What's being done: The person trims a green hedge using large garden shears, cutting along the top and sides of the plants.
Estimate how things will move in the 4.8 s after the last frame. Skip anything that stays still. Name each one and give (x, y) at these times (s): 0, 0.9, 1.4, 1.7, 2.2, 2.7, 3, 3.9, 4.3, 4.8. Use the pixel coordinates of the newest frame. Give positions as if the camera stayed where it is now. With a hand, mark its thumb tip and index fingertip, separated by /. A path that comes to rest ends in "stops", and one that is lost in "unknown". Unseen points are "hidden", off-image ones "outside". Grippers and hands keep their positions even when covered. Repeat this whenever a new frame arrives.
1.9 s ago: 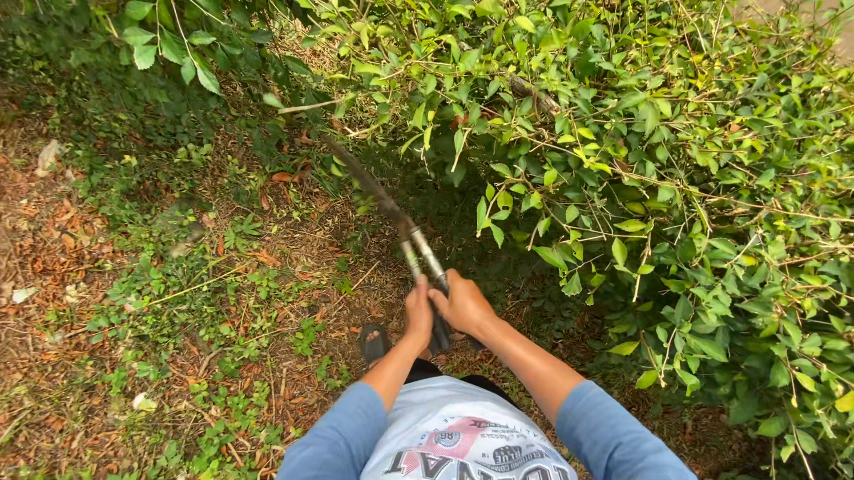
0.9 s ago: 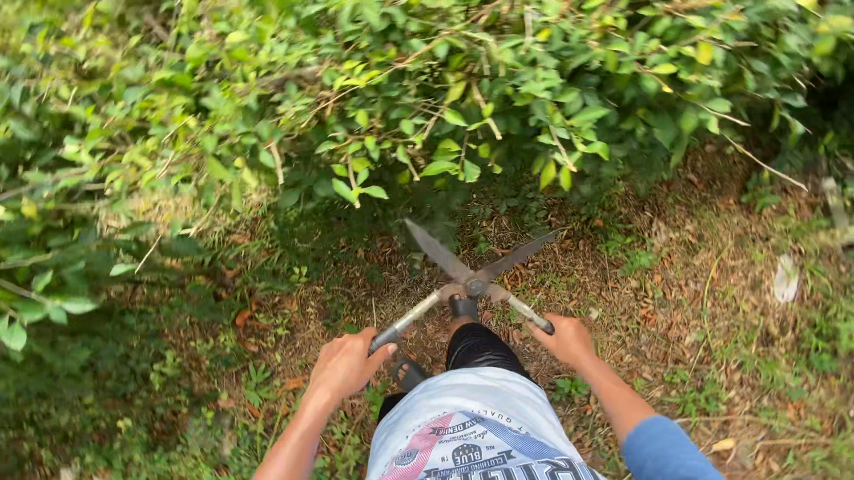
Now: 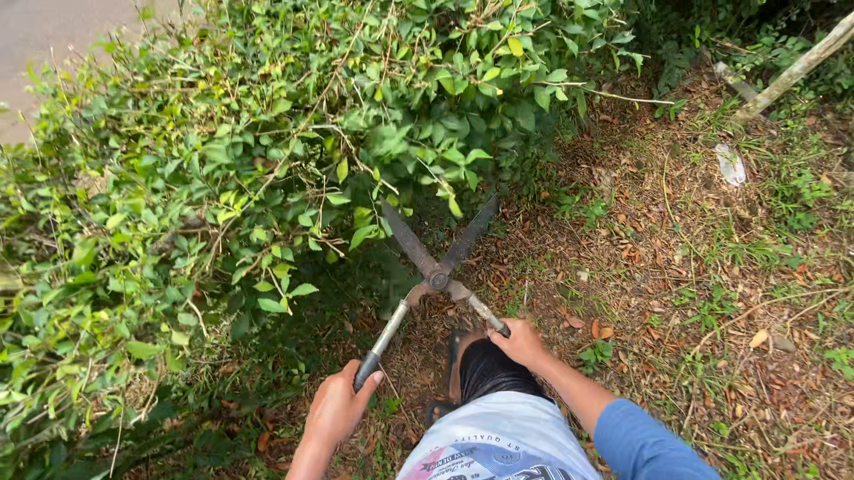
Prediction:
large metal hedge shears with black grips: (439, 280) (440, 213) (493, 233) (469, 179) (473, 174) (512, 196) (476, 187) (555, 169) (529, 152) (538, 195)
left hand: (379, 377)/(366, 382) (461, 281)/(462, 301) (500, 293)/(505, 308) (534, 217)/(546, 230) (522, 232)/(529, 246) (555, 240)/(563, 247) (549, 216)/(560, 221) (591, 239)/(600, 246) (579, 200)/(586, 207) (581, 243)/(578, 255)
right hand: (488, 331)/(498, 340) (488, 255)/(500, 264) (589, 193)/(579, 186) (555, 206)/(559, 203) (562, 193)/(562, 185) (605, 148)/(598, 148) (569, 162)/(569, 160) (621, 127)/(603, 123) (609, 143)/(598, 145) (623, 154)/(627, 151)

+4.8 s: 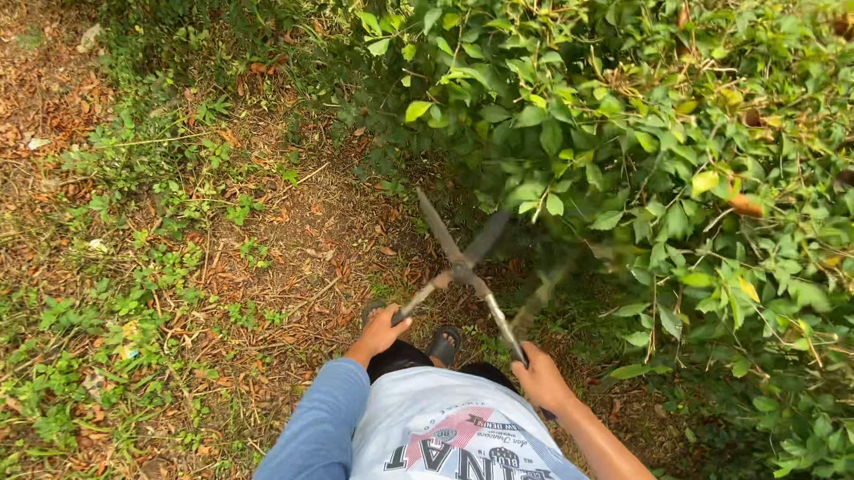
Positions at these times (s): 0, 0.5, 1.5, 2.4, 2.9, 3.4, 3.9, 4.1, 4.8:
large metal hedge shears with black grips: (462, 269) (411, 198) (373, 180) (384, 186) (400, 200) (448, 324) (507, 340) (521, 318) (546, 327)
left hand: (413, 320)/(402, 319) (371, 267)/(370, 271) (359, 268)/(343, 272) (348, 253)/(343, 253) (371, 287)/(371, 275) (406, 337)/(400, 332) (462, 351)/(451, 355) (493, 341)/(485, 351) (497, 341)/(495, 344)
right hand: (512, 362)/(515, 366) (425, 254)/(426, 262) (382, 238)/(401, 234) (404, 276)/(411, 284) (401, 297)/(407, 299) (485, 370)/(485, 380) (538, 387)/(537, 400) (505, 358)/(502, 380) (552, 370)/(549, 375)

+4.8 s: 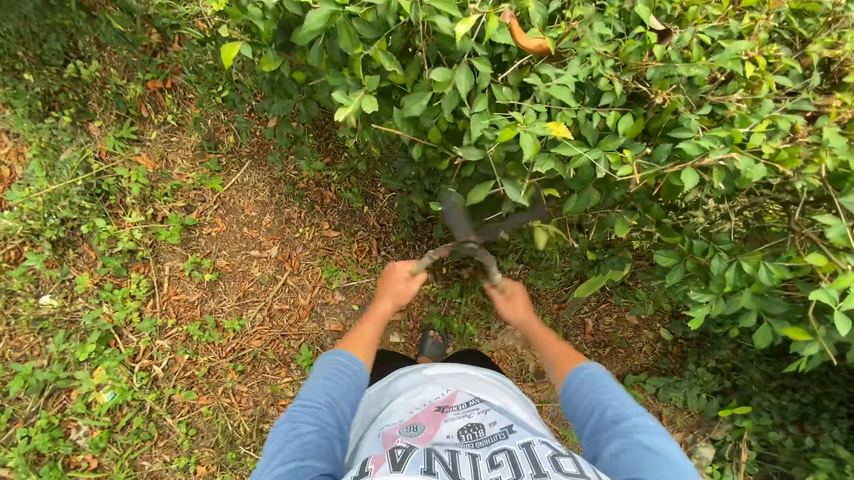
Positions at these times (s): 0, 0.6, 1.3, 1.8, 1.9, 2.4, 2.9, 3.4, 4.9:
large metal hedge shears with black grips: (468, 247) (498, 205) (472, 167) (466, 140) (450, 124) (449, 155) (534, 95) (472, 130) (457, 234)
left hand: (422, 273)/(424, 277) (434, 258)/(441, 277) (408, 232)/(401, 255) (437, 228)/(439, 252) (461, 208)/(475, 229) (469, 236)/(481, 240) (460, 335)/(487, 321) (473, 298)/(472, 296) (450, 352)/(453, 360)
right hand: (483, 287)/(485, 294) (510, 305)/(513, 324) (550, 282)/(572, 301) (546, 244)/(569, 258) (500, 249)/(509, 250) (515, 265)/(538, 274) (663, 164)/(688, 167) (596, 254)/(572, 219) (575, 298)/(574, 300)

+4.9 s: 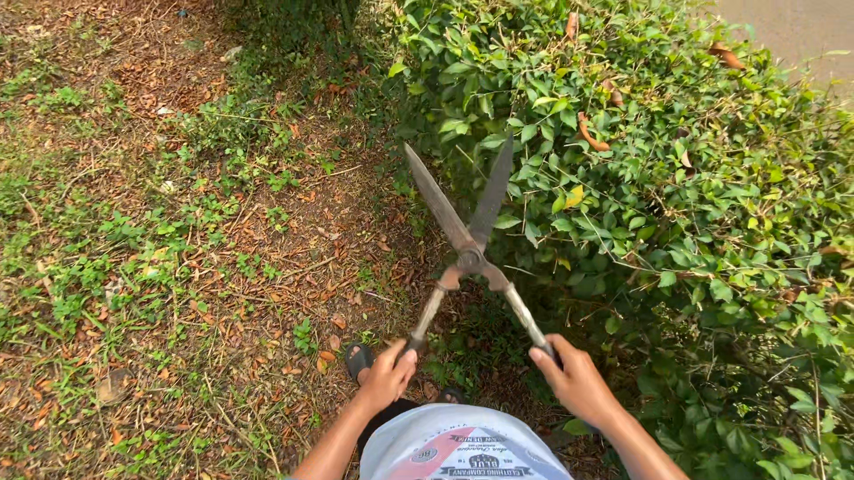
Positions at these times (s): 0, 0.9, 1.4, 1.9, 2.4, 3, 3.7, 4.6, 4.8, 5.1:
large metal hedge shears with black grips: (470, 261) (500, 297) (489, 299) (472, 324) (490, 293) (484, 352) (503, 322) (502, 327) (493, 345) (477, 291)
left hand: (415, 353)/(414, 363) (435, 364)/(430, 350) (437, 362)/(428, 389) (412, 388)/(403, 401) (470, 344)/(459, 353) (421, 409)/(415, 420) (489, 365)/(474, 389) (459, 383)/(445, 395) (432, 388)/(419, 391) (414, 327)/(397, 335)
right hand: (532, 355)/(533, 360) (530, 396)/(544, 410) (522, 385)/(537, 397) (534, 407)/(535, 410) (504, 349)/(502, 368) (543, 418)/(546, 416) (522, 378)/(526, 392) (548, 406)/(554, 393) (548, 420)/(551, 414) (522, 376)/(533, 356)

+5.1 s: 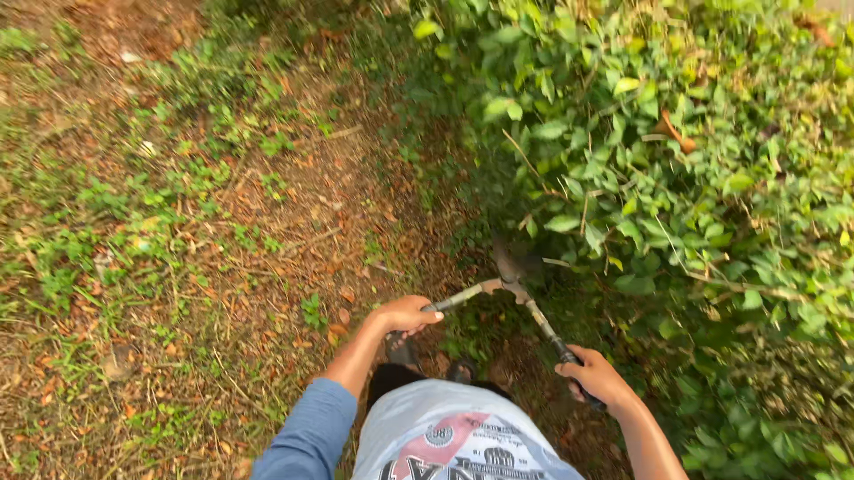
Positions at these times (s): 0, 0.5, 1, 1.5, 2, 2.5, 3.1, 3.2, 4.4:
large metal hedge shears with black grips: (508, 279) (472, 276) (492, 222) (481, 263) (474, 284) (501, 367) (531, 345) (520, 363) (565, 471)
left hand: (442, 317)/(425, 325) (425, 309)/(409, 315) (472, 283)/(462, 292) (424, 336)/(425, 330) (438, 366)/(421, 364) (433, 398)/(423, 398) (482, 386)/(467, 393) (469, 395)/(453, 397) outside
right hand: (558, 368)/(565, 344) (504, 347)/(507, 338) (493, 289)/(495, 298) (565, 353)/(568, 325) (542, 372)/(544, 353) (523, 426)/(520, 437) (499, 385)/(489, 392) (495, 410)/(488, 423) outside

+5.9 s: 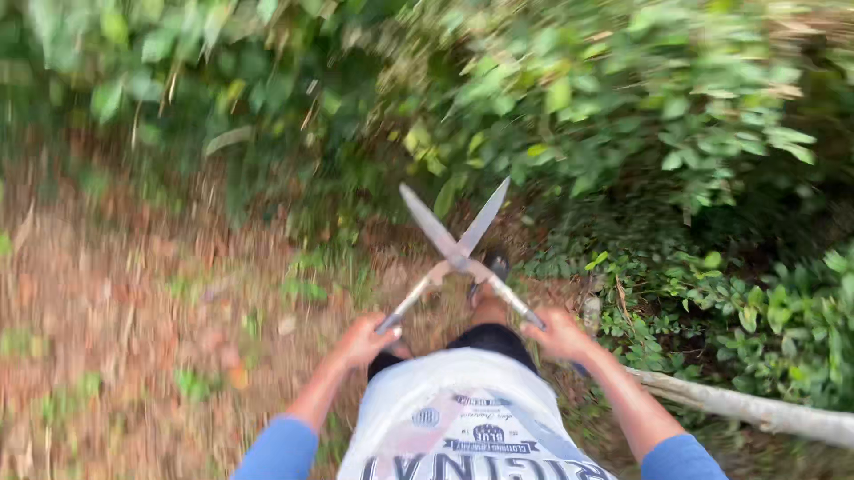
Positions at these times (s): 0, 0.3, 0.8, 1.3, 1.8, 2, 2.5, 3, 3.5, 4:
large metal hedge shears with black grips: (458, 260) (425, 255) (365, 193) (381, 210) (336, 202) (315, 200) (340, 193) (360, 214) (388, 169) (457, 210)
left hand: (401, 332)/(388, 332) (394, 323)/(391, 331) (390, 230)/(391, 241) (404, 289)/(401, 296) (359, 268)/(364, 282) (353, 229)/(363, 244) (368, 271)/(373, 276) (382, 286)/(378, 292) (408, 258)/(400, 266) (431, 301)/(428, 311)
right hand: (519, 328)/(536, 330) (492, 275)/(501, 272) (402, 222)/(409, 229) (458, 218)/(462, 217) (407, 190)/(409, 195) (367, 220)/(371, 222) (402, 209)/(404, 198) (437, 247)/(446, 247) (425, 262)/(429, 256) (544, 269)/(544, 257)

